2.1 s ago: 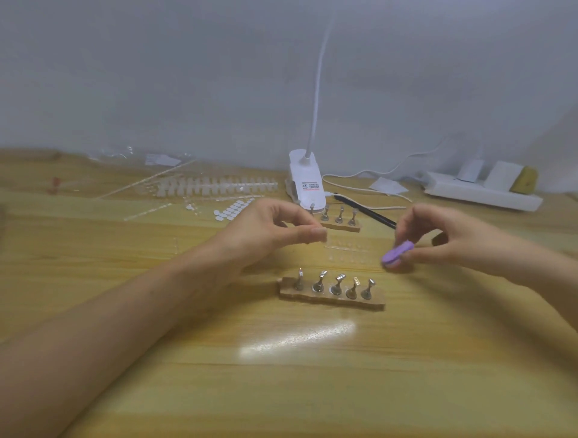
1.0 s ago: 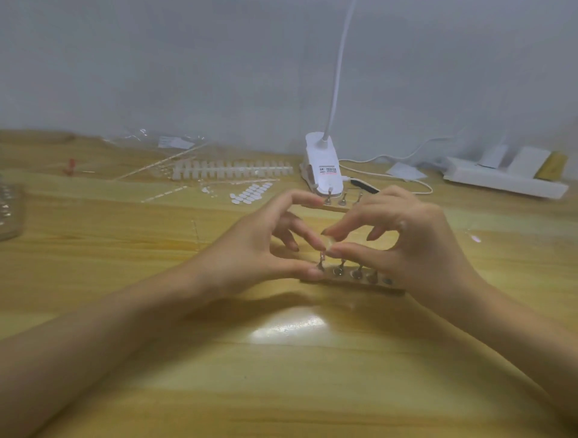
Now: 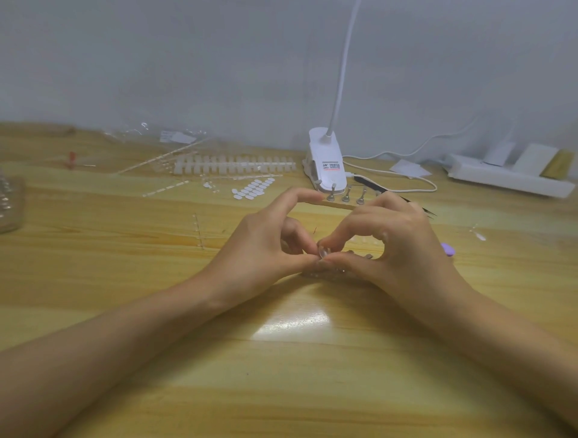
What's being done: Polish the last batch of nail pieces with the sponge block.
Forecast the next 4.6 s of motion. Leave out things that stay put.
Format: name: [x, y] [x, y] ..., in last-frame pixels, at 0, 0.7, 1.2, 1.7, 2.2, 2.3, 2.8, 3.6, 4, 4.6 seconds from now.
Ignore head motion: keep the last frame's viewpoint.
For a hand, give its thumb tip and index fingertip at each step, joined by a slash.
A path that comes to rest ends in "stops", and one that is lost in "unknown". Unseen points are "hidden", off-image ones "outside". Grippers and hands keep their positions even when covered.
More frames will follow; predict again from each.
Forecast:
purple and pink sponge block: [447, 249] [447, 249] [447, 249] [447, 249] [447, 249] [447, 249] [447, 249] [447, 249] [396, 229] [377, 224]
clear nail piece: hidden hidden hidden hidden hidden hidden [354, 213] [346, 203] [352, 212] [357, 215]
clear strip of nail pieces: [376, 229] [376, 229] [376, 229] [366, 240] [355, 242] [356, 242] [373, 223] [367, 233] stops
left hand: [328, 260]/[331, 198] [334, 263]/[333, 203] [311, 264]/[330, 218] [357, 235]/[351, 231] [351, 240]/[342, 231] [352, 239]/[346, 231] [354, 214]/[352, 203] [347, 201]/[341, 188] [358, 213]/[349, 188] [362, 218]/[363, 180]
right hand: [317, 263]/[324, 256] [308, 247]/[314, 239] [370, 236]/[375, 220] [362, 245]/[364, 225] [354, 242]/[350, 214] [355, 241]/[350, 211] [360, 228]/[355, 203] [439, 272]/[428, 243] [377, 240]/[379, 229] [365, 230]/[364, 216]

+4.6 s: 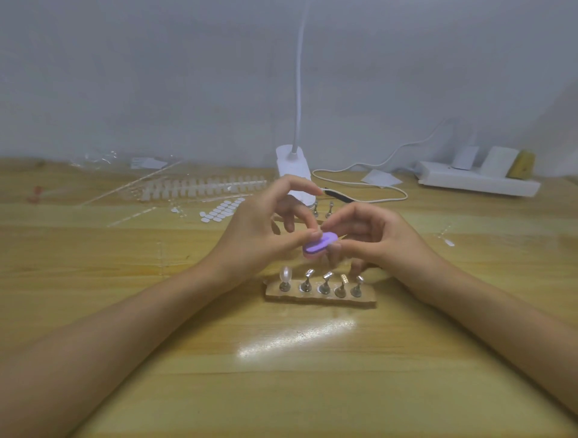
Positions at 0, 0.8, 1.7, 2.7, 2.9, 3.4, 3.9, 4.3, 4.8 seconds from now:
purple and pink sponge block: [320, 244] [325, 241] [326, 243] [340, 220] [336, 225] [335, 230] [332, 234] [341, 219] [342, 224]
left hand: [324, 234]/[321, 196] [326, 228]/[321, 192] [324, 232]/[317, 201] [327, 234]/[302, 198] [327, 232]/[301, 198] [325, 233]/[296, 202] stops
right hand: [328, 245]/[327, 231] [332, 233]/[324, 231] [332, 237]/[330, 232] [346, 223]/[346, 219] [343, 224]/[343, 219] [340, 230]/[341, 226] [339, 232]/[341, 227] [346, 222]/[345, 218] [345, 222]/[346, 218]

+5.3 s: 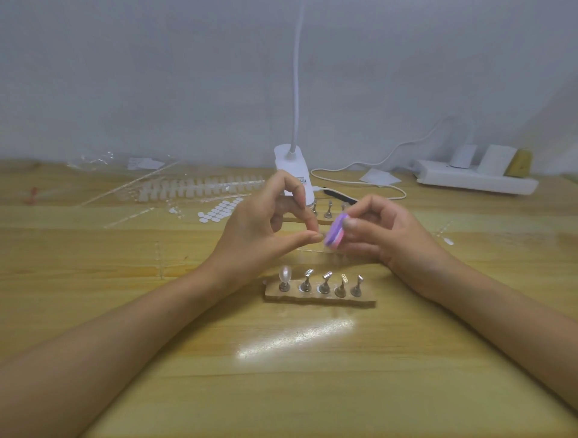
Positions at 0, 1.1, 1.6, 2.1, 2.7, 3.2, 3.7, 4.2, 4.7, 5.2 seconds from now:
purple and pink sponge block: [337, 230] [335, 231] [339, 224] [339, 224] [329, 248] [329, 247] [335, 231] [336, 229] [329, 252] [328, 248]
right hand: [341, 224]/[342, 222] [342, 224]/[346, 222] [343, 220]/[345, 217] [343, 220]/[345, 218] [332, 234]/[336, 231] [332, 232]/[336, 230] [340, 224]/[342, 223] [341, 224]/[342, 222] [332, 235]/[336, 232] [332, 232]/[337, 230]

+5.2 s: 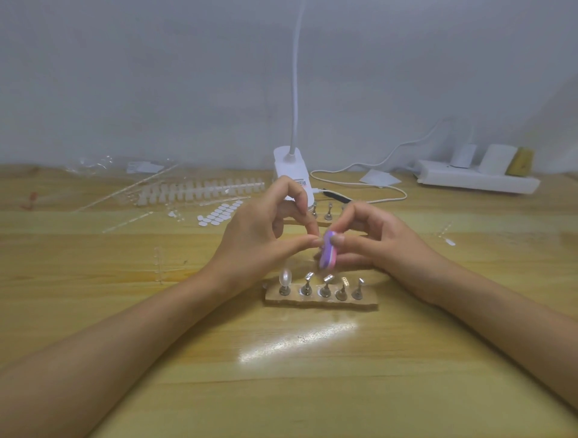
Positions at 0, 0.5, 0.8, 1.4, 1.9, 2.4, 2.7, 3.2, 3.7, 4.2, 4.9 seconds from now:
purple and pink sponge block: [329, 250] [335, 236] [340, 226] [330, 255] [334, 242] [334, 240] [336, 234] [332, 244] [332, 248] [332, 244] [327, 248]
right hand: [333, 234]/[338, 232] [339, 226]/[342, 225] [345, 223]/[348, 221] [332, 239]/[336, 236] [336, 232]/[339, 229] [336, 229]/[341, 228] [339, 227]/[341, 225] [335, 232]/[339, 230] [334, 235]/[337, 228] [335, 233]/[324, 224] [334, 237]/[329, 231]

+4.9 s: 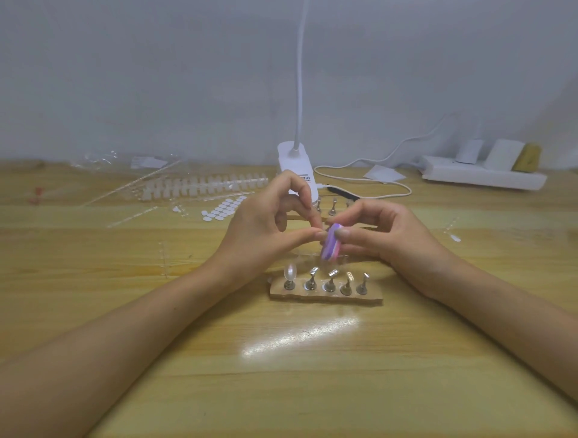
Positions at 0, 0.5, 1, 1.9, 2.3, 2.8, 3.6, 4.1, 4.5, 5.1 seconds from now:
purple and pink sponge block: [331, 243] [334, 231] [339, 226] [338, 226] [334, 232] [342, 222] [331, 245] [329, 243] [339, 229] [340, 226]
right hand: [338, 232]/[333, 226] [341, 226]/[339, 219] [345, 222]/[344, 215] [347, 222]/[346, 217] [340, 226]/[340, 220] [347, 220]/[347, 215] [339, 232]/[338, 226] [338, 232]/[338, 228] [344, 224]/[345, 219] [348, 221]/[349, 217]

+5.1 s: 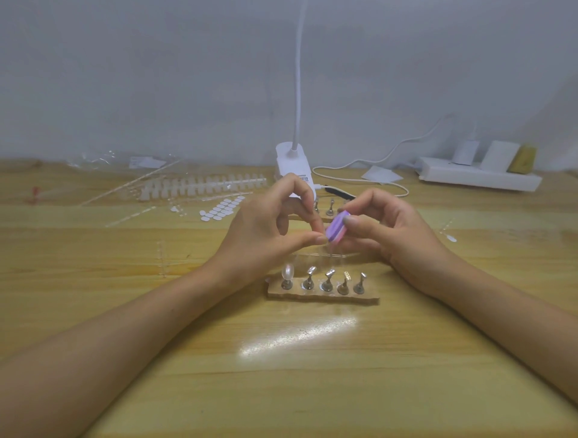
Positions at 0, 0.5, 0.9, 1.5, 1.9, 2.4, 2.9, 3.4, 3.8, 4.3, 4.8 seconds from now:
purple and pink sponge block: [338, 227] [337, 229] [330, 245] [338, 225] [339, 223] [341, 220] [344, 217] [336, 235] [342, 222] [370, 247] [370, 247]
clear nail piece: [325, 235] [323, 231] [323, 231] [324, 231] [324, 231] [325, 232] [325, 234] [326, 238] [329, 235] [321, 220] [333, 222]
left hand: [326, 237]/[305, 210] [326, 232]/[303, 207] [325, 231]/[302, 206] [325, 231]/[303, 207] [327, 231]/[303, 208] [325, 233]/[304, 209] [326, 234]/[306, 212] [330, 239]/[308, 214] [331, 238]/[308, 211] [325, 221]/[312, 181] [338, 215]/[332, 167]
right hand: [345, 221]/[347, 217] [343, 222]/[344, 218] [338, 232]/[336, 227] [347, 222]/[344, 217] [348, 218]/[345, 214] [350, 217]/[346, 212] [352, 214]/[347, 208] [338, 225]/[338, 223] [353, 212]/[351, 205] [366, 223]/[362, 206] [336, 243]/[330, 219]

